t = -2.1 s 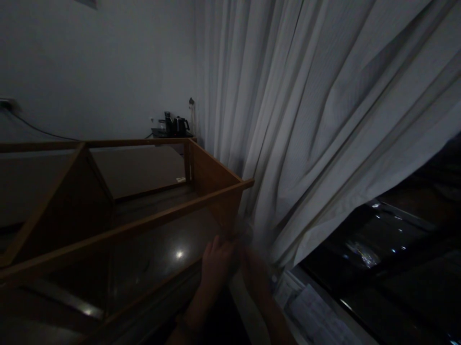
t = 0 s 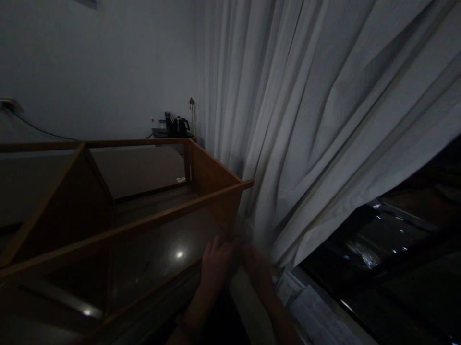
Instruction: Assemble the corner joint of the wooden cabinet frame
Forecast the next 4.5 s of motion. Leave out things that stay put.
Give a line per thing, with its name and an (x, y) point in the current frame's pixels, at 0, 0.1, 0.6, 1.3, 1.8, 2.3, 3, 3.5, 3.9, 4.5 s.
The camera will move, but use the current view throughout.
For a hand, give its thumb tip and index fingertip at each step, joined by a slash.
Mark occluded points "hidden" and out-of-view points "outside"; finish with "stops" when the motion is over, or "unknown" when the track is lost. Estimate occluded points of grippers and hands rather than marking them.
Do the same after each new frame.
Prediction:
right hand: (245, 250)/(240, 253) (246, 252)/(242, 249) (238, 257)/(233, 254) (238, 256)/(234, 253) (240, 251)/(235, 255) (242, 250)/(238, 256) (245, 245)/(240, 252) (243, 253)/(243, 250) stops

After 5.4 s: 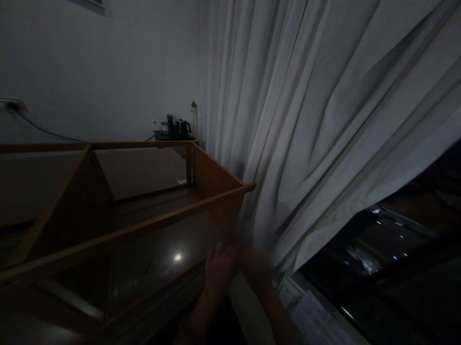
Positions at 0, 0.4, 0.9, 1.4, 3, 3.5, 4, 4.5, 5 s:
left hand: (234, 257)/(240, 243) (233, 255)/(240, 241) (233, 254)/(235, 246) (234, 238)/(226, 234) unknown
right hand: (238, 257)/(239, 259) (245, 249)/(238, 254) (248, 247)/(238, 254) (247, 246)/(239, 256) (245, 247)/(239, 253) (246, 259)/(240, 258) (246, 258)/(239, 256) (242, 255)/(237, 261) unknown

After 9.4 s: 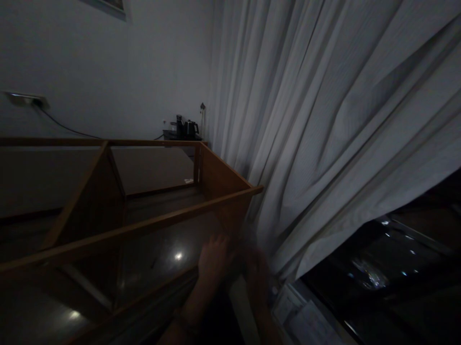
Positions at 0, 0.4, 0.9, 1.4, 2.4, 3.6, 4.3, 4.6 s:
small screwdriver: (252, 265) (249, 267) (244, 270) (246, 269) (247, 264) (247, 266) (251, 271) (250, 270)
left hand: (236, 249)/(229, 241) (235, 249)/(229, 241) (234, 250)/(229, 241) (233, 249)/(229, 242) (238, 264)/(241, 264) (240, 253)/(240, 250) stops
right hand: (249, 254)/(246, 250) (246, 264)/(240, 259) (243, 255)/(240, 267) (244, 255)/(241, 266) (245, 254)/(241, 263) (243, 254)/(241, 263) (247, 270)/(241, 259) (250, 270)/(240, 259)

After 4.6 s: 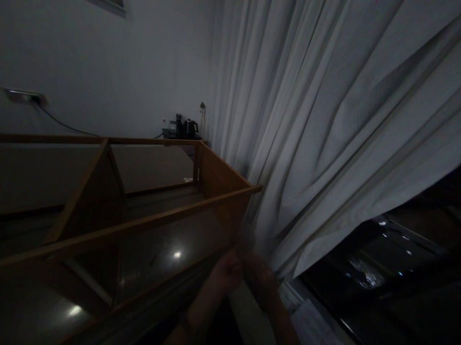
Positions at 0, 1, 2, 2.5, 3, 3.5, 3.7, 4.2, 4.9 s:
left hand: (237, 251)/(236, 249) (232, 248)/(227, 240) (228, 250)/(228, 237) stops
right hand: (248, 268)/(239, 257) (247, 267)/(237, 257) (244, 262)/(238, 257) (241, 259)/(238, 257) (241, 256)/(237, 257) (244, 259)/(239, 255) (244, 257)/(240, 256) (247, 253)/(239, 261) (241, 261)/(237, 254)

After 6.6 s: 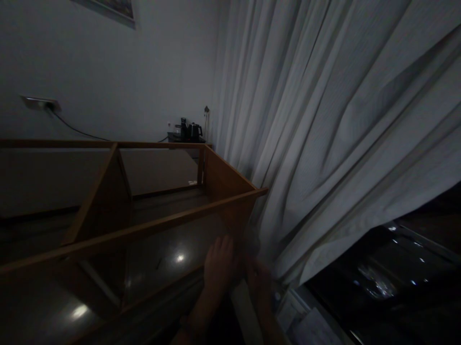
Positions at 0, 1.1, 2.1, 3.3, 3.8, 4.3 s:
right hand: (248, 257)/(241, 264) (250, 272)/(244, 260) (252, 256)/(248, 255) (246, 263)/(245, 256) (247, 263)/(242, 258) (251, 256)/(243, 263)

